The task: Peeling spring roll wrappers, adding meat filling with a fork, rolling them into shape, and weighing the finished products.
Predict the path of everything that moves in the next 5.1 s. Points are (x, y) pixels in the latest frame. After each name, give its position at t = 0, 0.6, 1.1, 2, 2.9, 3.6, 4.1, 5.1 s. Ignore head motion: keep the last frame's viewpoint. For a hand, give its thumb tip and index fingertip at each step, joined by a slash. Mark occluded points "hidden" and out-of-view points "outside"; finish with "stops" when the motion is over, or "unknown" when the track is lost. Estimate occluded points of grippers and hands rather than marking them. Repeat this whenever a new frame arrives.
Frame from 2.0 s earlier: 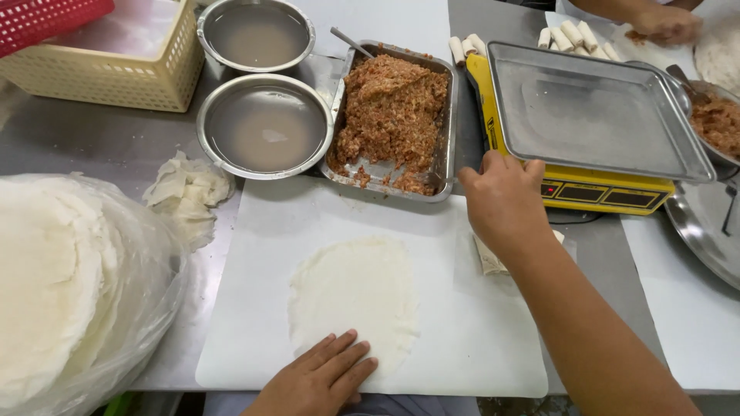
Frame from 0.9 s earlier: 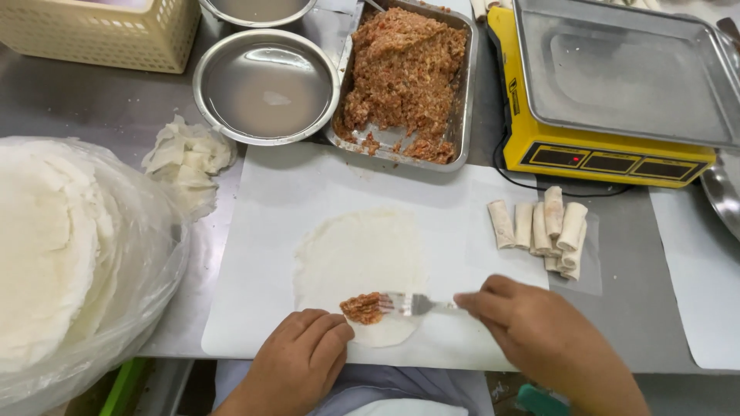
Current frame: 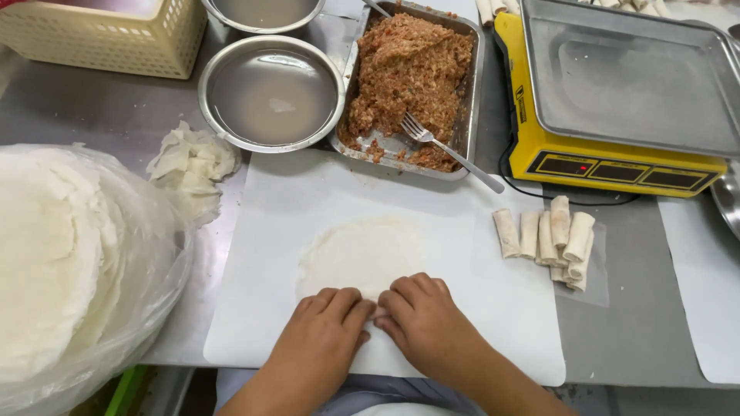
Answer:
thin wrapper made into a spring roll: (364, 266) (367, 265) (380, 256) (373, 248) (372, 266) (362, 307) (368, 320) (366, 321)
left hand: (362, 330)/(369, 306) (342, 278)/(329, 272) (362, 298)/(355, 271) (369, 291)/(384, 272) (361, 290)/(374, 277) (357, 337)/(365, 324) (354, 342)/(366, 339) (357, 346)/(366, 344)
right hand: (377, 315)/(384, 306) (407, 267)/(396, 253) (398, 296)/(395, 267) (392, 302)/(378, 290) (366, 242)/(359, 209) (402, 231)/(326, 244) (392, 279)/(326, 273) (417, 327)/(367, 298)

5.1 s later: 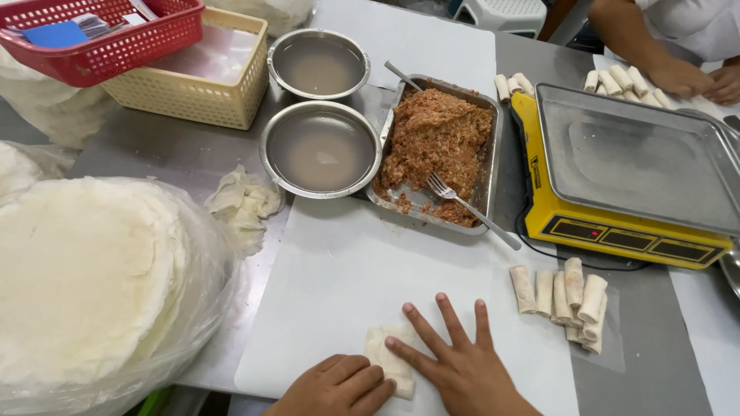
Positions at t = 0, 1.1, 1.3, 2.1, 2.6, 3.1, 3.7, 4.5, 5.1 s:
thin wrapper made into a spring roll: (390, 359) (395, 351) (398, 345) (395, 339) (395, 323) (395, 345) hidden hidden hidden
pile of spring rolls on a plastic sheet: (569, 299) (569, 299) (569, 299) (569, 299) (569, 299) (569, 299) (569, 299) (643, 241) (600, 170)
single spring roll: (523, 289) (523, 289) (523, 289) (523, 289) (523, 289) (523, 289) (523, 289) (596, 232) (557, 166)
left hand: (379, 383)/(388, 383) (388, 366)/(395, 360) (386, 360)/(390, 359) (381, 330)/(381, 331) (391, 310)/(387, 309) (377, 352)/(388, 330) (474, 292)/(471, 276) (584, 221)/(574, 214) (548, 140)/(520, 142)
right hand: (434, 373)/(391, 338) (398, 368)/(396, 363) (394, 363)/(402, 356) (410, 335)/(406, 330) (409, 302)/(406, 280) (398, 363)/(405, 329) (534, 313)/(550, 299) (706, 251)/(706, 255) (678, 173)/(679, 162)

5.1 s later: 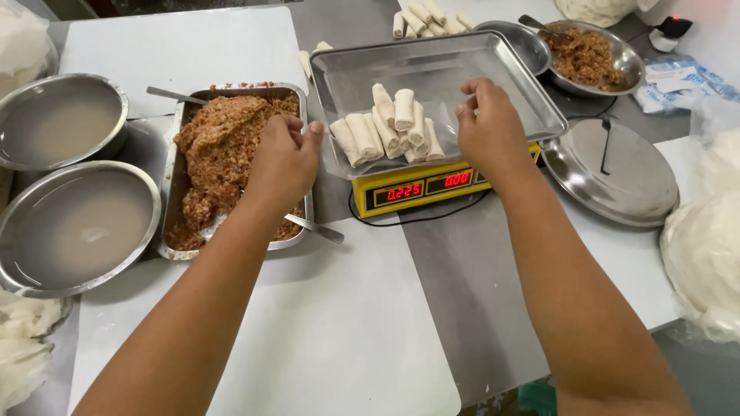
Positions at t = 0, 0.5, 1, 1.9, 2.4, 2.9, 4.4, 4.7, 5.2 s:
pile of spring rolls on a plastic sheet: (393, 129) (393, 129) (393, 129) (429, 235) (410, 287) (416, 286) stops
single spring roll: (346, 141) (346, 141) (346, 141) (380, 246) (369, 301) (364, 307) (321, 245) stops
left hand: (318, 121)/(303, 128) (336, 123)/(319, 158) (337, 138)/(327, 162) (361, 248)/(365, 256) (360, 306)/(354, 272) (364, 305)/(356, 285) outside outside outside
right hand: (461, 104)/(463, 90) (409, 75)/(417, 85) (427, 75)/(429, 89) (483, 211)/(478, 211) (433, 317)/(423, 296) (411, 317)/(406, 303) outside outside outside

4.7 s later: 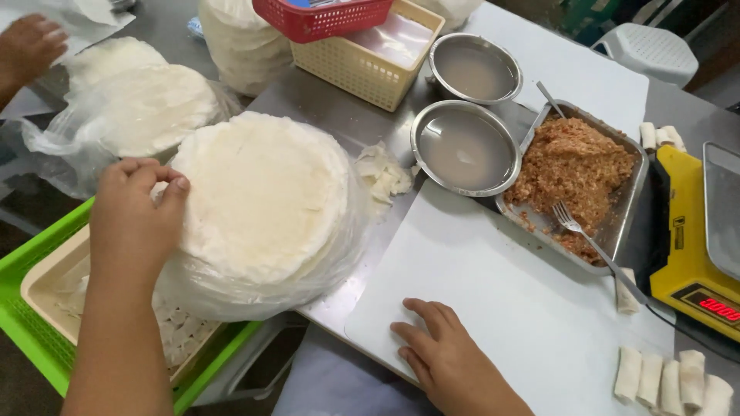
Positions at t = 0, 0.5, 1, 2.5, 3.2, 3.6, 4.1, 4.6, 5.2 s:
small stack of round wrappers: (260, 196) (248, 165) (471, 336) (492, 318) (468, 338) (479, 349) (479, 355) stops
left hand: (180, 183)/(174, 178) (182, 142)/(180, 142) (421, 326)/(413, 324) (456, 369)/(453, 310) (416, 345)/(415, 298) (430, 367)/(431, 317) (429, 350)/(433, 326) (422, 355)/(440, 348) (420, 375)/(418, 382)
right hand: (400, 351)/(397, 329) (417, 365)/(410, 340) (531, 354)/(574, 317) (507, 373)/(499, 351) outside/(472, 378) (456, 376)/(462, 340) (474, 370)/(468, 367) (492, 357)/(488, 358) (470, 372)/(461, 353)

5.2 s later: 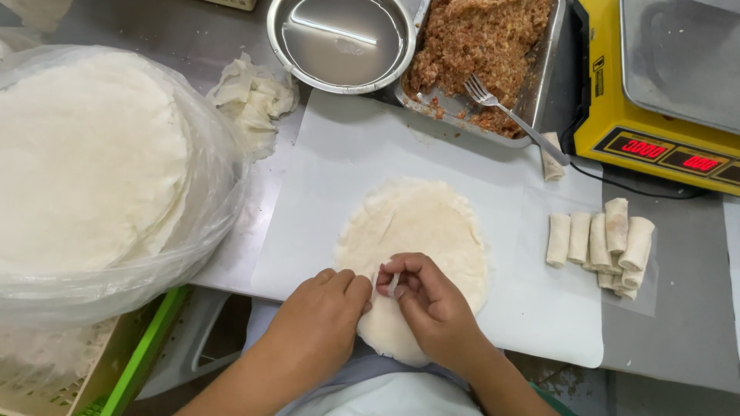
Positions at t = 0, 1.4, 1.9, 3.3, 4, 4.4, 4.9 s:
small stack of round wrappers: (413, 266) (412, 269) (409, 263) (488, 277) (93, 84) (112, 114) (112, 114)
thin torn wrapper: hidden (438, 255) hidden (332, 213) (322, 290) (354, 320) (427, 263)
left hand: (355, 303)/(355, 311) (379, 342)/(385, 343) (444, 276)/(449, 280) (247, 159)/(253, 185) (322, 277)/(327, 272) (320, 250)/(315, 245) (408, 310)/(399, 293)
right hand: (400, 286)/(386, 271) (482, 243)/(478, 258) (491, 291)/(486, 273) (540, 263)/(549, 234) (194, 168)/(161, 160) (406, 273)/(395, 268) (490, 249)/(485, 221)

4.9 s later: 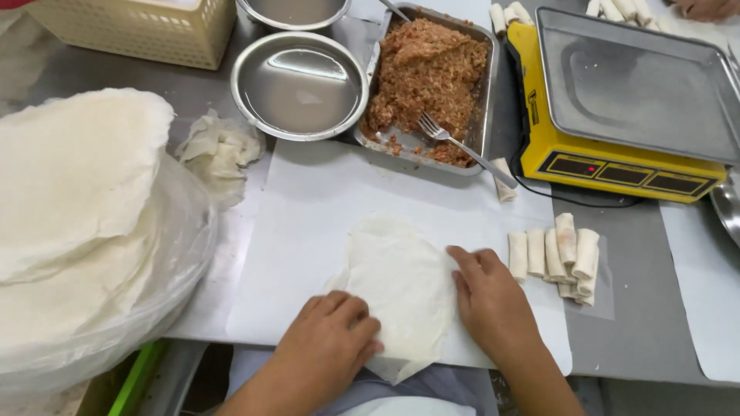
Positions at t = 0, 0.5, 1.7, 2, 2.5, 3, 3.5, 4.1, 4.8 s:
metal fork: (467, 150) (463, 147) (455, 239) (465, 311) (432, 331) (454, 296) (466, 150) stops
thin torn wrapper: (395, 295) (402, 286) (402, 286) (402, 286) (402, 286) (402, 286) (391, 261) (396, 269) (396, 256)
dollop of meat filling: hidden hidden (407, 245) (397, 318) (402, 317) (401, 323) (406, 304) (399, 308) (400, 283)
left hand: (382, 343)/(372, 328) (413, 328)/(407, 268) (384, 363)/(352, 278) (389, 360)/(361, 289) (384, 339)/(388, 340) (382, 349)/(385, 348) (383, 296)/(395, 271) (384, 304)/(386, 305) (368, 275)/(365, 268)
right hand: (455, 275)/(449, 248) (484, 163)/(479, 156) (495, 247)/(469, 239) (509, 334)/(481, 310) (483, 342)/(452, 323) (503, 320)/(481, 295) (431, 235)/(423, 239) (426, 325)/(418, 296) (438, 273)/(430, 266)

